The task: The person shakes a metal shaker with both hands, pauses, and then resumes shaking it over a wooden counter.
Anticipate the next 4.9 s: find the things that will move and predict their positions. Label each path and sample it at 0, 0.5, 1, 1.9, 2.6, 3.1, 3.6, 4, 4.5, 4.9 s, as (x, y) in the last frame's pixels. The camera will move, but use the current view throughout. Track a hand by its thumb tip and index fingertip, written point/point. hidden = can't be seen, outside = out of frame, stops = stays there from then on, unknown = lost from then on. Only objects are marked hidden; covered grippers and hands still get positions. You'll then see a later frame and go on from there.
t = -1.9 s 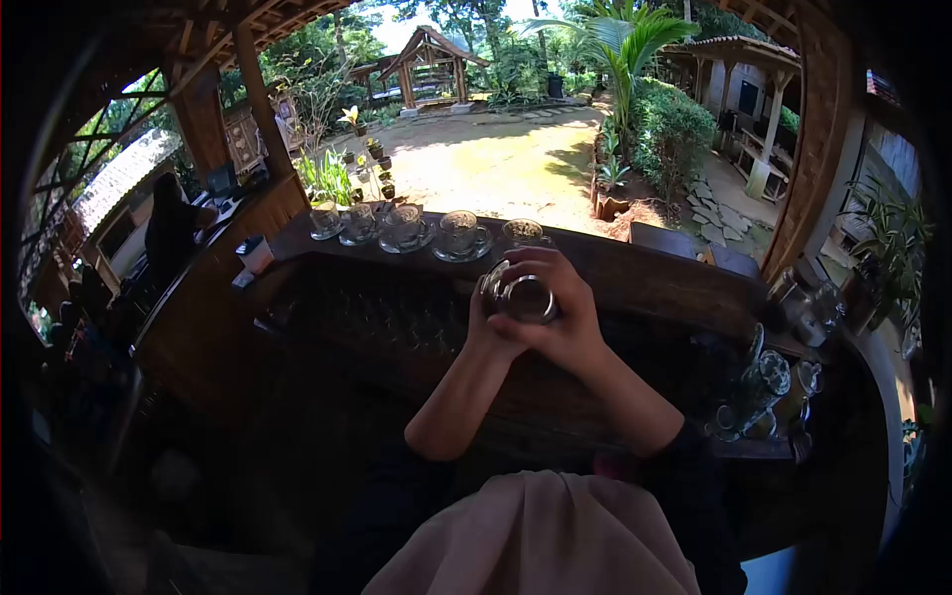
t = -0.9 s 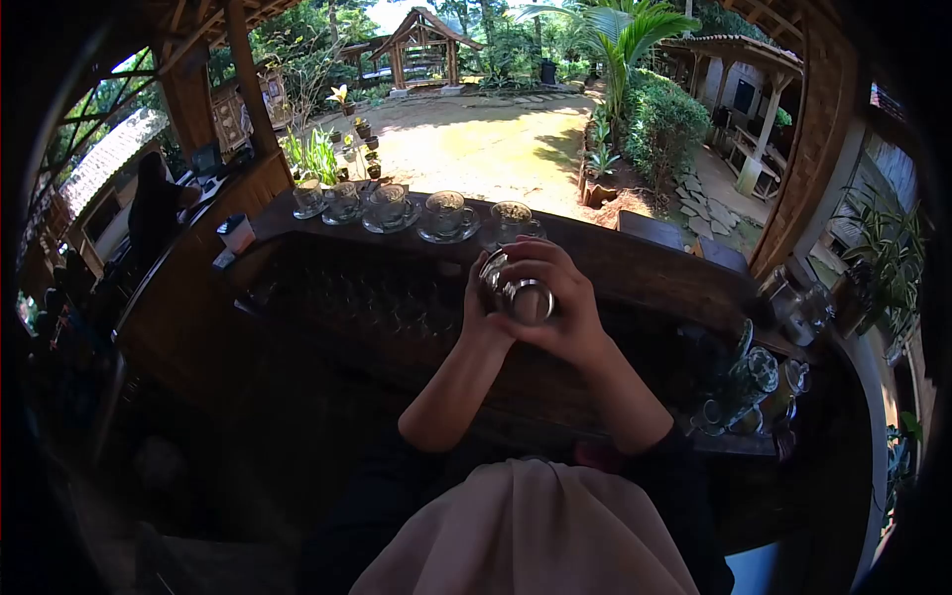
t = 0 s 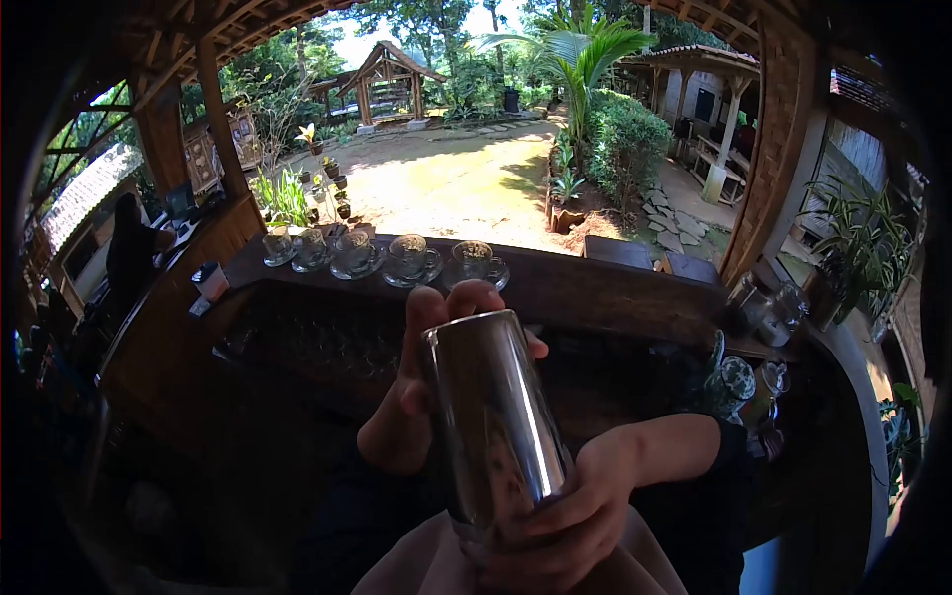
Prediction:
stainless steel cocktail shaker: (498, 424) (617, 401) (733, 411) (843, 374) (837, 384) (843, 390) (829, 392) (825, 387) (828, 371) (841, 304)
left hand: (376, 394)/(439, 294) (530, 326)/(605, 240) (711, 239)/(762, 237) (840, 242)/(864, 274) (822, 254)/(856, 276) (823, 257)/(862, 264) (817, 255)/(865, 277) (824, 261)/(870, 281) (834, 251)/(877, 266) (825, 231)/(852, 252)
right hand: (516, 525)/(499, 540) (580, 499)/(572, 516) (655, 468)/(651, 508) (783, 445)/(807, 455) (764, 454)/(786, 492) (748, 443)/(769, 510) (763, 460)/(761, 502) (723, 480)/(730, 511) (804, 359)/(830, 343) (840, 308)/(863, 292)

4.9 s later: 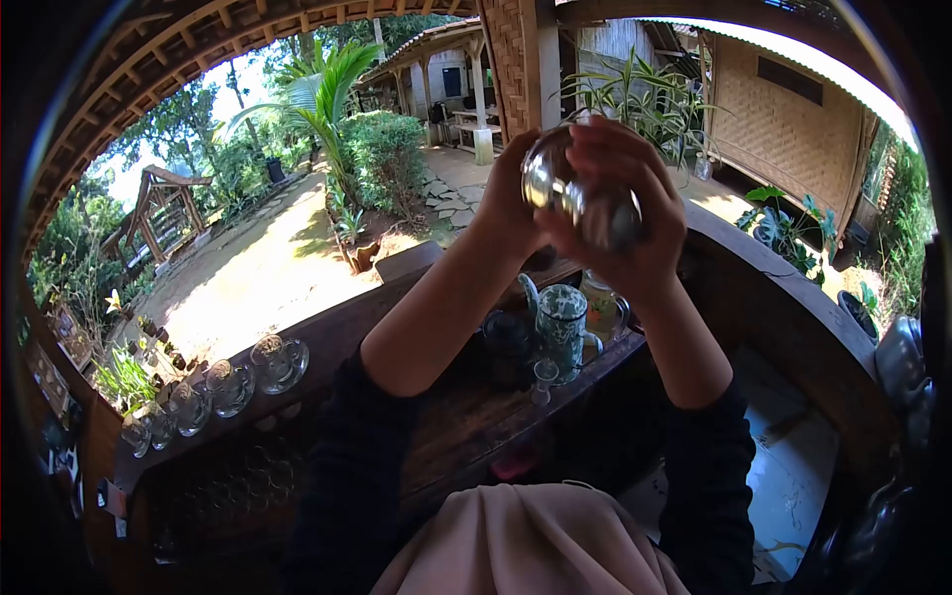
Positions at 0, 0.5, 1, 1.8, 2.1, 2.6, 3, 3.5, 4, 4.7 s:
stainless steel cocktail shaker: (573, 186) (521, 198) (431, 263) (344, 477) (313, 328) (286, 364) (282, 428) (268, 452) (280, 509) (266, 402)
left hand: (527, 130)/(575, 127) (470, 165)/(520, 163) (403, 261)/(435, 251) (257, 446)/(299, 340) (307, 336)/(327, 332) (281, 360)/(308, 341) (251, 381)/(279, 359) (230, 395)/(259, 366) (182, 458)/(205, 392) (261, 385)/(272, 360)
right hand: (552, 195)/(565, 159) (493, 223)/(513, 165) (404, 305)/(411, 250) (376, 536)/(367, 552) (291, 356)/(289, 319) (280, 413)/(263, 374) (306, 487)/(275, 484) (299, 528)/(273, 537) (343, 590)/outside (260, 463)/(237, 432)

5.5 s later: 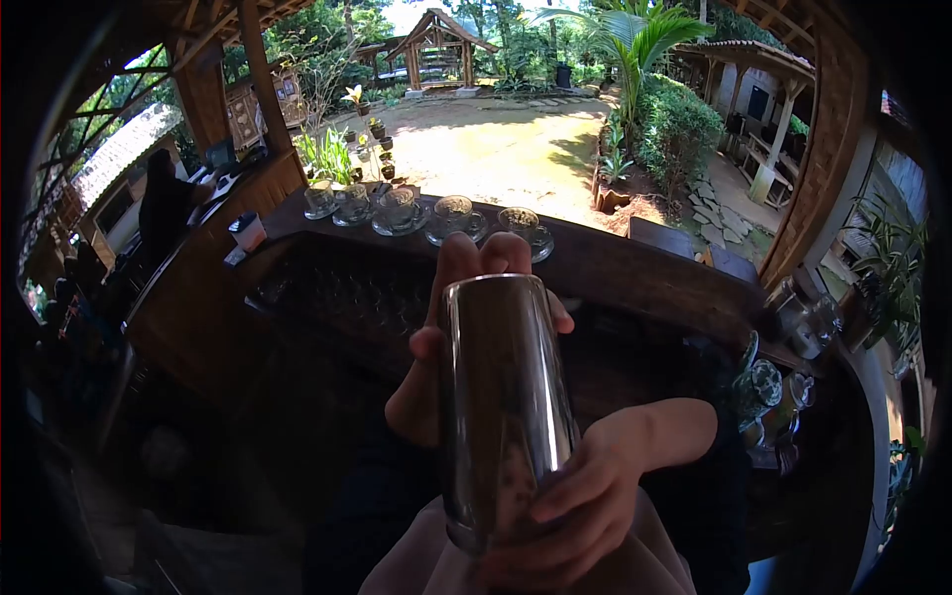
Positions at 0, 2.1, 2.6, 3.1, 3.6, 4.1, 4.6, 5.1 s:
stainless steel cocktail shaker: (506, 414) (513, 402) (501, 395) (520, 327) (517, 314) (509, 308) (522, 306) (538, 296)
left hand: (398, 293)/(476, 229) (475, 275)/(528, 255) (441, 257)/(490, 222) (482, 246)/(512, 228) (493, 244)/(525, 236) (487, 258)/(516, 252) (491, 264)/(518, 255) (501, 258)/(541, 253)
right hand: (514, 520)/(489, 533) (516, 485)/(505, 478) (497, 500)/(482, 520) (517, 385)/(513, 361) (505, 405)/(505, 380) (500, 371)/(493, 340) (517, 360)/(515, 326) (536, 323)/(546, 287)

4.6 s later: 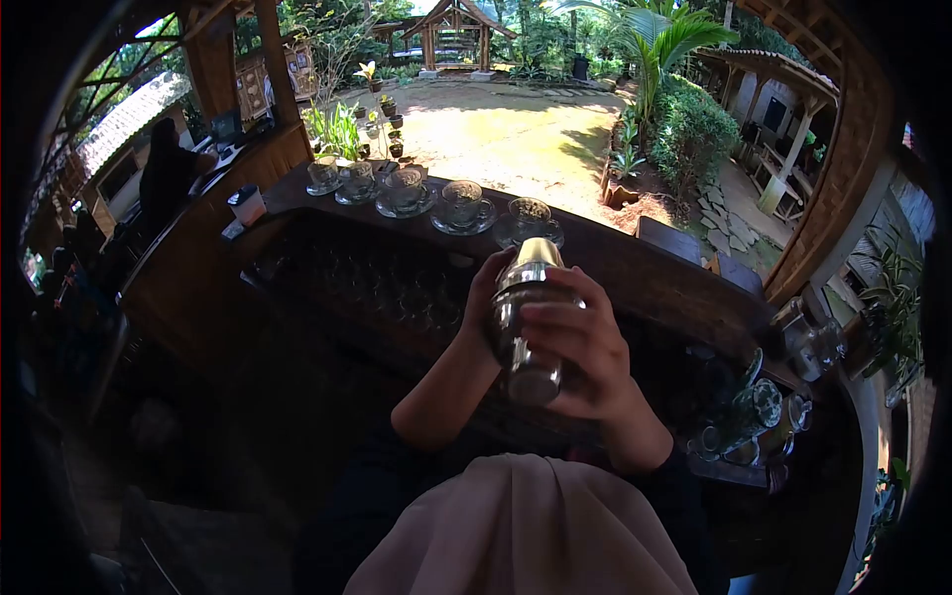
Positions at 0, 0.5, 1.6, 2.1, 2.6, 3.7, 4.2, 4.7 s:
stainless steel cocktail shaker: (533, 309) (549, 299) (511, 389) (541, 366) (532, 334) (532, 350) (524, 344) (527, 321)
left hand: (500, 259)/(531, 252) (511, 253)/(553, 251) (486, 245)/(563, 231) (518, 269)/(564, 252) (503, 260)/(547, 260) (509, 247)/(559, 249) (514, 250)/(564, 256) (494, 252)/(559, 250)
right hand: (525, 372)/(527, 336) (549, 333)/(562, 295) (485, 474)/(467, 487) (508, 436)/(524, 416) (508, 410)/(532, 377) (492, 417)/(503, 405) (485, 410)/(490, 397) (488, 381)/(503, 359)

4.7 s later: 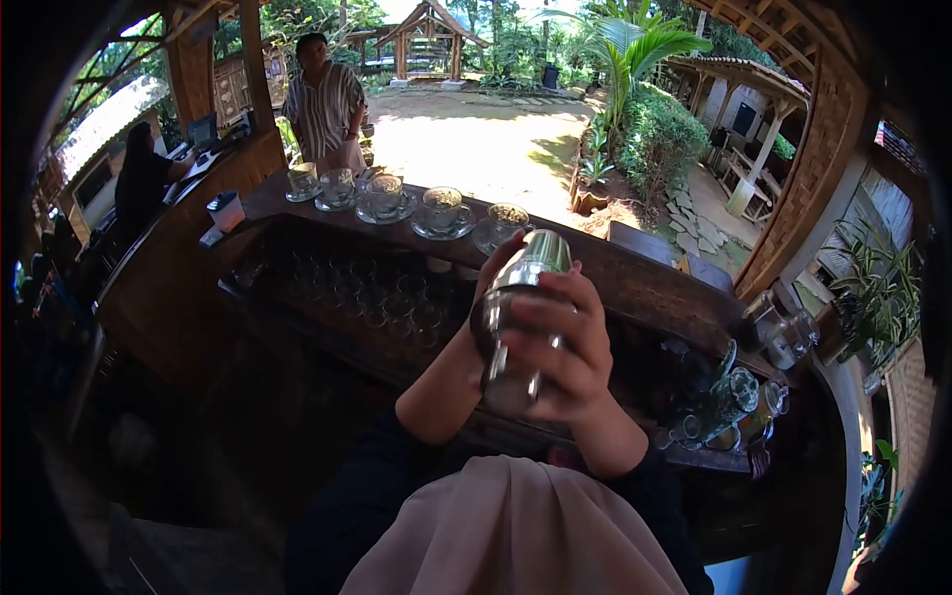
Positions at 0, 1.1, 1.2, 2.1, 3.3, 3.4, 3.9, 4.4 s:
stainless steel cocktail shaker: (522, 312) (523, 338) (516, 405) (632, 262) (828, 453) (833, 456) (852, 547) hidden
left hand: (485, 251)/(546, 249) (493, 255)/(546, 255) (427, 293)/(503, 247) (604, 225)/(635, 237) (854, 336)/(880, 288) (861, 340)/(885, 308) unknown
right hand: (492, 368)/(509, 343) (507, 422)/(500, 411) (512, 505)/(495, 525) (617, 299)/(649, 254) (743, 519)/(734, 561) (757, 519)/(765, 549) (799, 564)/(810, 586) outside

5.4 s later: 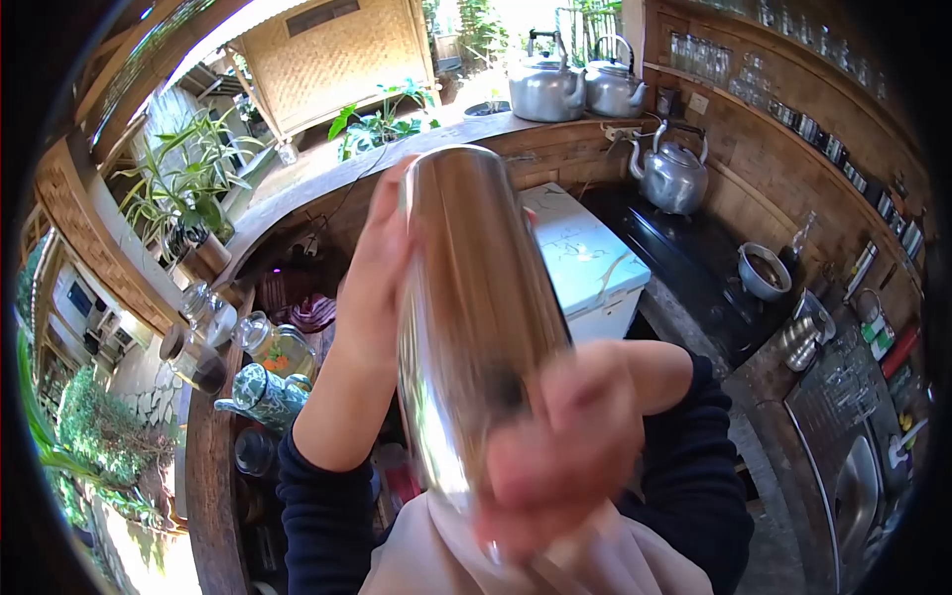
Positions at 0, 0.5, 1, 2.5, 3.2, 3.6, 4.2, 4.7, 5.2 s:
stainless steel cocktail shaker: (479, 342) (299, 319) (190, 410) (143, 369) (131, 478) (153, 542) outside outside outside
left hand: (388, 217)/(460, 175) (238, 216)/(292, 185) (128, 371)/(136, 337) (91, 367)/(99, 332) (65, 462)/(44, 391) unknown
right hand: (466, 474)/(469, 512) (326, 402)/(293, 412) (240, 453)/(205, 465) (159, 388)/(125, 354) (240, 536)/(274, 552) (257, 594)/outside outside outside outside

